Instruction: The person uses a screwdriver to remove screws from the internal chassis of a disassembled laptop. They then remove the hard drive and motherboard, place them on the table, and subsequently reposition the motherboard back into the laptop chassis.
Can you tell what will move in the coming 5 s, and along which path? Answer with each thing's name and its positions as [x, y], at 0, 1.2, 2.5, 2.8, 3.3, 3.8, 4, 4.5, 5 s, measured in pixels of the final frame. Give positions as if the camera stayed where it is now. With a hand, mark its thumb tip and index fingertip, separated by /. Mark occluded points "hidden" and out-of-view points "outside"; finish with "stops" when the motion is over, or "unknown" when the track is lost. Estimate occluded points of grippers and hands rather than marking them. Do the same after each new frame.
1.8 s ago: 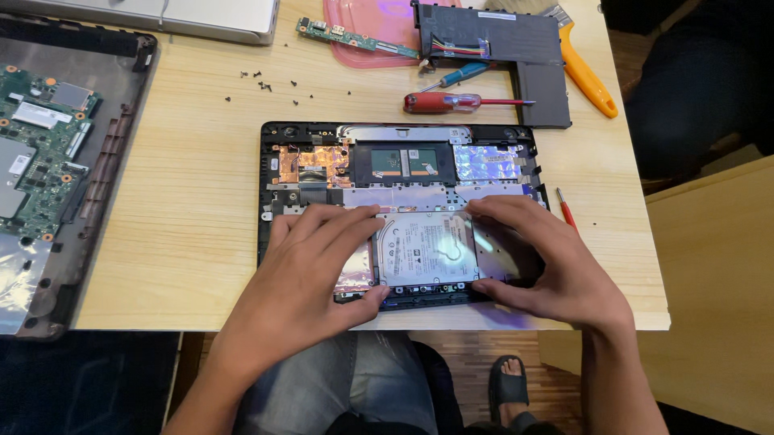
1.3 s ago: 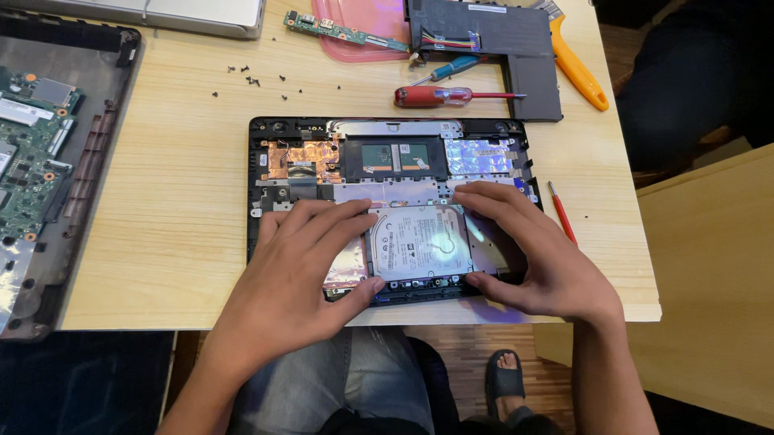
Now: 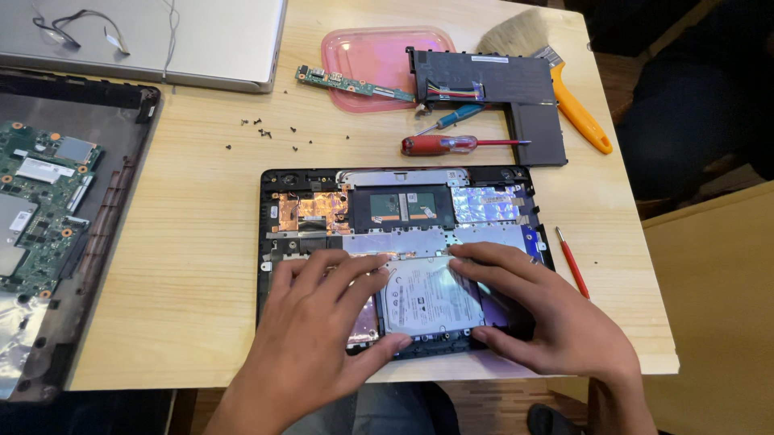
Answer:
laptop hard drive: [431, 296] [431, 285] [461, 275] [447, 270] [451, 270] [457, 281] [464, 289] [468, 304] [437, 320]
left hand: [408, 338]/[387, 277] [383, 284]/[390, 272] [404, 263]/[409, 278] [388, 255]/[396, 275] [411, 286]/[406, 268] [411, 302]/[412, 283] [413, 301]/[416, 287] [423, 322]/[430, 287] [423, 375]/[395, 309]
right hand: [475, 332]/[453, 265] [472, 312]/[461, 272] [499, 292]/[493, 241] [476, 351]/[482, 241] [467, 338]/[486, 242] [484, 300]/[511, 266] [510, 297]/[522, 273] [523, 304]/[529, 298] [474, 338]/[489, 309]

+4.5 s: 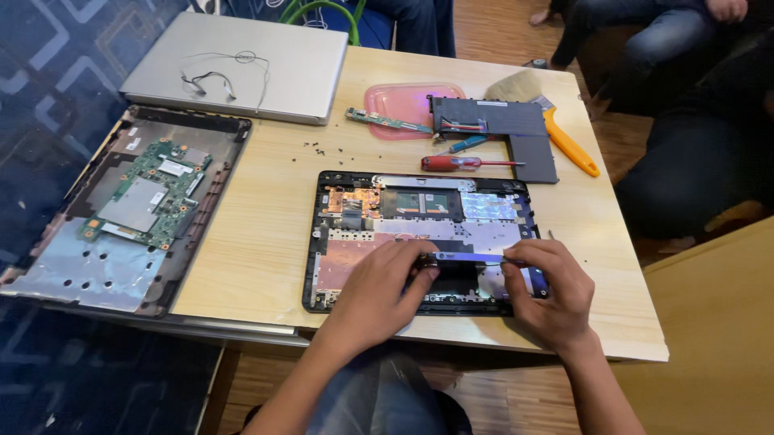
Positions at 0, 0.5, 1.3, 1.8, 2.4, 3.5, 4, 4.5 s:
laptop hard drive: [463, 262] [443, 274] [505, 222] [526, 213] [518, 213] [500, 244] [488, 237] [470, 233]
green laptop motherboard: [151, 195] [151, 195] [166, 193] [148, 185] [208, 163] [341, 221] [311, 209] [352, 203]
left hand: [429, 275]/[436, 253] [426, 305]/[408, 260] [163, 167]/[104, 146] [87, 167]/[97, 174] [147, 163]/[162, 174] [311, 233]/[310, 218] [277, 227]/[275, 207] [300, 215]/[304, 198]
right hand: [504, 261]/[508, 255] [470, 296]/[481, 269] [474, 258]/[518, 191] [496, 249]/[541, 190] [495, 250]/[539, 188] [492, 269]/[532, 205] [496, 275]/[506, 204] [459, 245]/[465, 207]

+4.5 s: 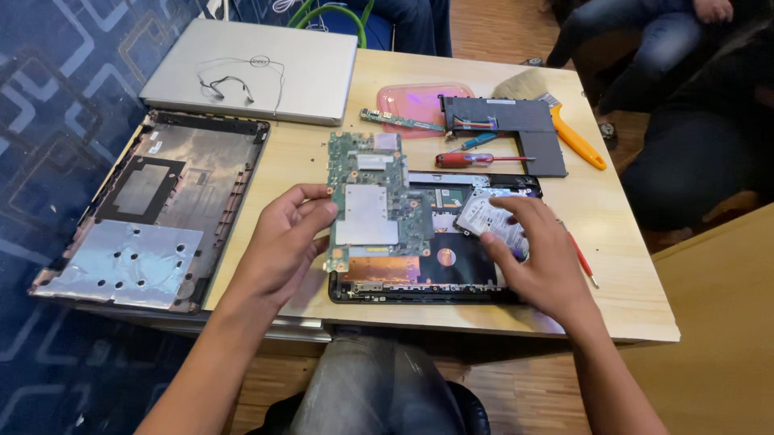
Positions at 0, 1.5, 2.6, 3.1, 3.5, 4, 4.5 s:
green laptop motherboard: [374, 201] [365, 230] [370, 231] [365, 230] [366, 230] [367, 238] [369, 231]
left hand: [332, 212]/[334, 195] [368, 214]/[375, 194] [360, 216]/[373, 193] [363, 210]/[374, 198] [363, 213]/[375, 199] [334, 221]/[370, 181] [371, 212]/[370, 196]
right hand: [486, 236]/[490, 199] [398, 242]/[392, 231] [405, 246]/[402, 234] [400, 249]/[398, 239] [399, 249]/[396, 239] [399, 253]/[401, 228] [399, 249]/[404, 226]

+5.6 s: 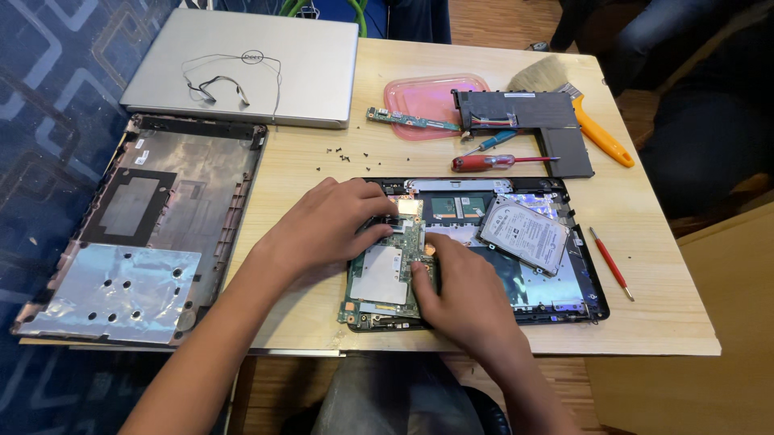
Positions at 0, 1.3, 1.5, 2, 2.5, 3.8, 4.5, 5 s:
left hand: [389, 230]/[388, 220] [401, 222]/[401, 193] [399, 216]/[399, 194] [396, 220]/[397, 212] [400, 209]/[388, 208] [402, 217]/[404, 216] [398, 218]/[405, 216] [397, 231]/[394, 231]

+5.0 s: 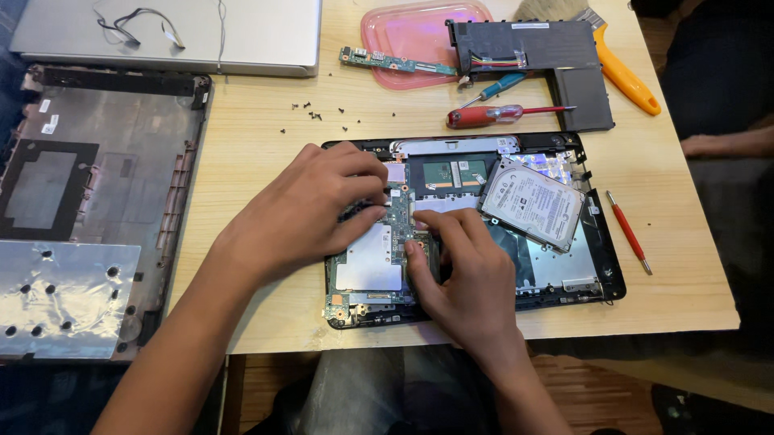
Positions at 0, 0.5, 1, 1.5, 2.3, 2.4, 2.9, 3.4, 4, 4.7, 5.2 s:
green laptop motherboard: [371, 243] [371, 243] [371, 242] [371, 242] [372, 240] [373, 239] [373, 231] [373, 228] [376, 224] stops
left hand: [379, 210]/[377, 210] [380, 211]/[375, 214] [382, 211]/[390, 187] [380, 208]/[386, 184] [382, 227]/[372, 191] [384, 251]/[373, 190] [388, 260]/[377, 175] [386, 238]/[371, 164] [379, 231]/[367, 161] [373, 230]/[368, 154] [343, 304]/[379, 170]
right hand: [414, 242]/[417, 216] [413, 243]/[415, 219] [411, 243]/[418, 219] [412, 242]/[419, 219] [416, 240]/[427, 221] [416, 239]/[426, 220] [412, 233]/[425, 219] [404, 296]/[415, 224] [408, 290]/[420, 251] [409, 280]/[402, 223] [419, 282]/[409, 226]

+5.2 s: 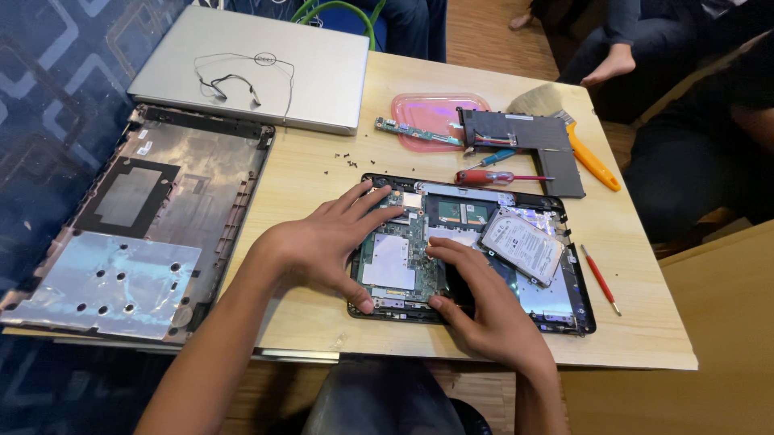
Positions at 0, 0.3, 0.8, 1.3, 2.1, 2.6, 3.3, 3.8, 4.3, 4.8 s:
left hand: [365, 315]/[403, 210] [370, 315]/[399, 210] [375, 302]/[381, 218] [374, 294]/[384, 225] [365, 288]/[359, 220] [363, 289]/[358, 236] [362, 283]/[357, 236] stops
right hand: [432, 297]/[427, 251] [432, 296]/[425, 257] [444, 290]/[431, 256] [449, 291]/[437, 257] [442, 291]/[435, 264] [444, 295]/[440, 265] [441, 291]/[440, 281] [443, 289]/[441, 294] [441, 290]/[435, 262] [440, 291]/[437, 259]

